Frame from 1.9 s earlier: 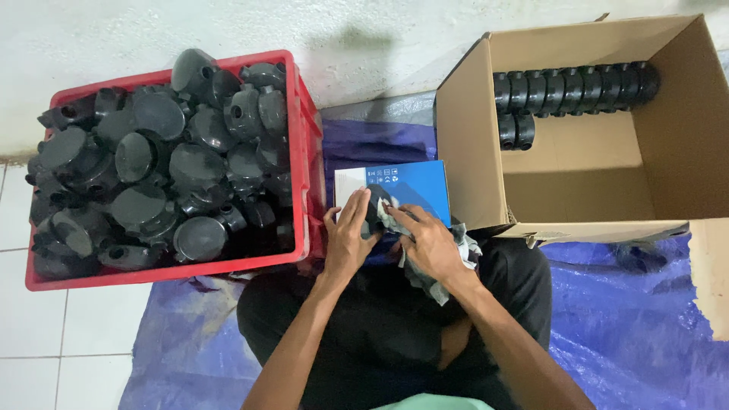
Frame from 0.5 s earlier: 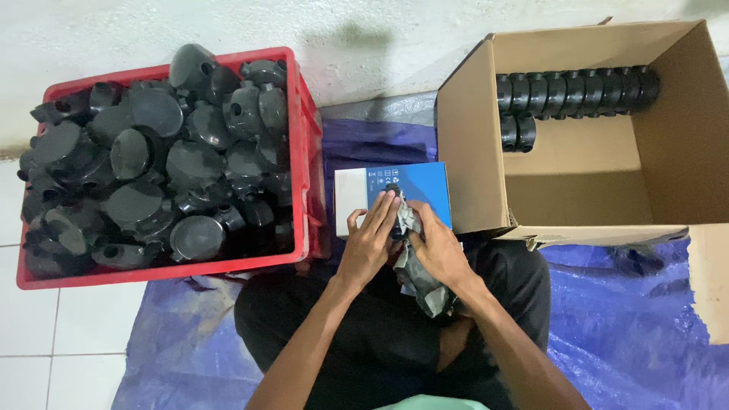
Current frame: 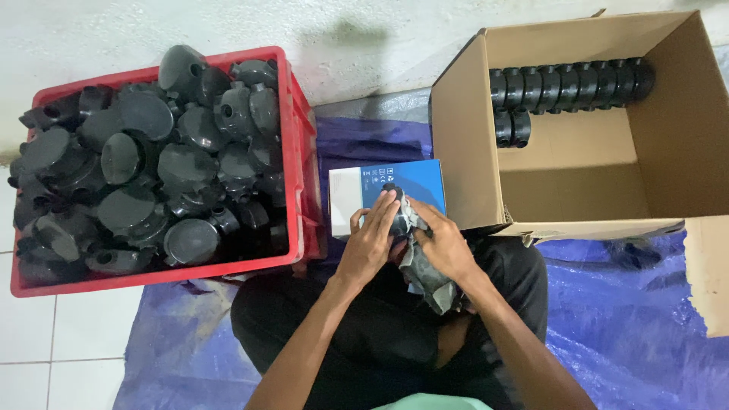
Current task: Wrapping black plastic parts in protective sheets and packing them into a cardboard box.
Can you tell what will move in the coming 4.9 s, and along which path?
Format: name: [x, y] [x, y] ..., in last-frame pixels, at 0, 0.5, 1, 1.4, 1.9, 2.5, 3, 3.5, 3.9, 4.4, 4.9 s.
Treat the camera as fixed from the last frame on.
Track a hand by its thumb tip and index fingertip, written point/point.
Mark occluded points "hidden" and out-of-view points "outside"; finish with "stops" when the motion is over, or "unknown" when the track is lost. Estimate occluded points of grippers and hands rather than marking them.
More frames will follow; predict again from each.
round black plastic junction box: [393, 210] [377, 204] [377, 203] [377, 204] [376, 204] [376, 202] stops
gray and white patchwork rag: [426, 271] [442, 272] [439, 266] [427, 269] [427, 277] [433, 265] [428, 263] [422, 262] [415, 266] [397, 288] [419, 290]
left hand: [387, 231]/[399, 203] [387, 222]/[365, 182] [389, 227]/[367, 195] [385, 230]/[370, 196] [375, 232]/[376, 197] [380, 227]/[379, 195] stops
right hand: [417, 230]/[406, 199] [423, 237]/[409, 209] [412, 236]/[397, 206] [410, 230]/[400, 203] [410, 236]/[401, 213] [395, 224]/[389, 211] [405, 221]/[399, 206] [403, 215]/[397, 197] [411, 218]/[411, 198] [391, 239]/[392, 220] [407, 245]/[398, 227]

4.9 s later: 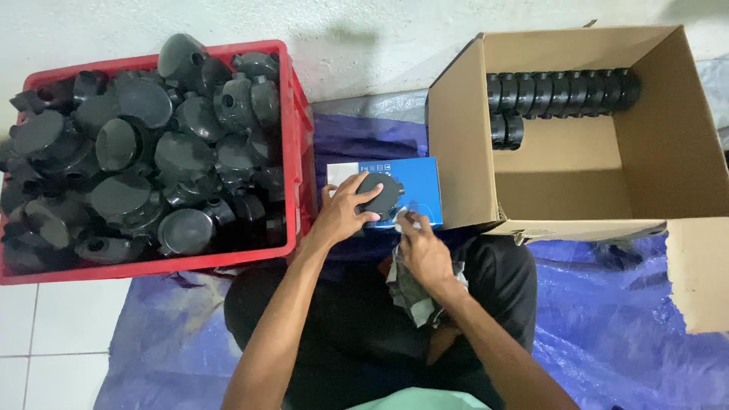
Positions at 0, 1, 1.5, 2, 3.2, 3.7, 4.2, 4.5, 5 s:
gray and white patchwork rag: [415, 284] [431, 264] [421, 256] [425, 264] [422, 265] [421, 268] [415, 270] [414, 267] [428, 262]
right hand: [404, 240]/[396, 222] [410, 226]/[403, 199] [414, 206]/[415, 182] [407, 227]/[403, 199] [391, 222]/[383, 207] [397, 223]/[389, 208] [398, 223]/[389, 207] [404, 222]/[394, 201] [405, 216]/[398, 202]

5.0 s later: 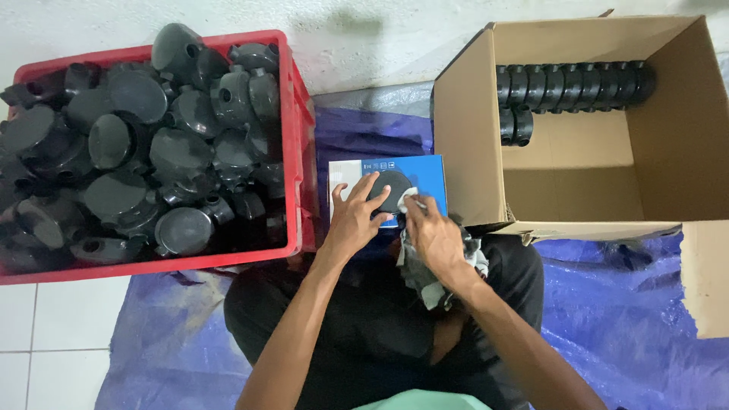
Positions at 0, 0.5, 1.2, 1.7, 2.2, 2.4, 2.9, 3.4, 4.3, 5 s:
gray and white patchwork rag: [434, 265] [435, 260] [435, 261] [432, 258] [437, 253] [439, 256] [443, 252] [445, 256] [443, 259] [445, 248]
left hand: [390, 217]/[389, 192] [392, 215]/[391, 192] [385, 217]/[389, 194] [383, 217]/[385, 184] [386, 218]/[382, 181] [386, 218]/[383, 181] [385, 216]/[388, 185] [392, 223]/[393, 198] [394, 216]/[390, 172] [392, 215]/[390, 168]
right hand: [410, 217]/[403, 203] [413, 208]/[410, 194] [399, 217]/[389, 209] [395, 219]/[382, 210] [401, 214]/[386, 204] [418, 207]/[407, 191] [419, 203]/[407, 193] [419, 206]/[411, 191] [412, 216]/[403, 206] [404, 206]/[390, 203]

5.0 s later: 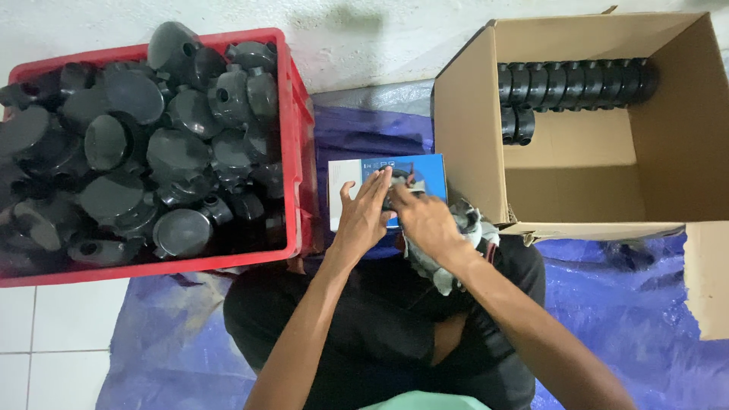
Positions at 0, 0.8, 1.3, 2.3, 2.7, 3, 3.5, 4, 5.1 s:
gray and white patchwork rag: [445, 249] [447, 253] [445, 258] [442, 259] [441, 267] [437, 257] [433, 254] [432, 254] [441, 241]
left hand: [392, 216]/[390, 168] [391, 215]/[384, 165] [394, 214]/[386, 166] [392, 213]/[397, 195] [398, 211]/[398, 192] [398, 210]/[399, 193] [394, 211]/[400, 194] stops
right hand: [404, 206]/[390, 203] [423, 211]/[406, 195] [428, 216]/[410, 198] [425, 207]/[410, 188] [426, 221]/[411, 199] [423, 209]/[408, 187] [427, 203]/[411, 182] [421, 204]/[408, 181] [414, 193]/[397, 179]

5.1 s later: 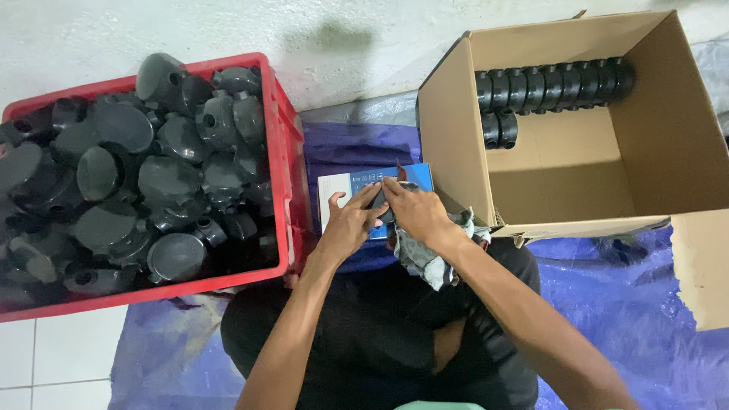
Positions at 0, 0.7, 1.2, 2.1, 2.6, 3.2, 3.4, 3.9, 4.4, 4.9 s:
gray and white patchwork rag: [431, 248] [428, 249] [435, 255] [421, 276] [420, 262] [443, 267] [425, 278] [388, 285] [376, 277] [382, 277]
left hand: [379, 222]/[389, 210] [374, 219]/[389, 212] [387, 222]/[392, 208] [389, 222]/[394, 207] [388, 222]/[393, 207] [392, 220]/[394, 205] [392, 219]/[395, 204] [391, 217]/[396, 200] stops
right hand: [400, 203]/[384, 190] [410, 193]/[396, 184] [432, 201]/[433, 185] [418, 225]/[414, 212] [421, 203]/[418, 193] [433, 212]/[426, 203] [426, 225]/[429, 213] [395, 240]/[403, 221] [390, 236]/[404, 215] [397, 232]/[409, 215]

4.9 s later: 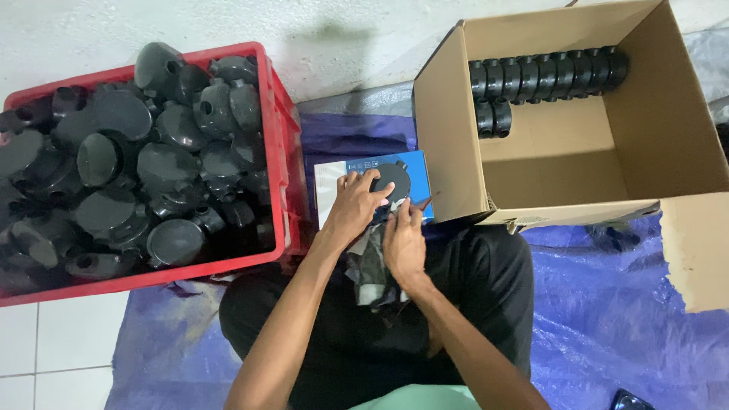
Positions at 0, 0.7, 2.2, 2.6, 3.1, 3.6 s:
gray and white patchwork rag: [377, 262] [389, 270] [400, 262] [403, 255] [405, 249] [413, 241]
right hand: [392, 218]/[403, 202] [382, 224]/[381, 213] [402, 215]/[406, 201] [405, 207]/[408, 195] [410, 200]/[411, 184] [411, 190]/[409, 176]

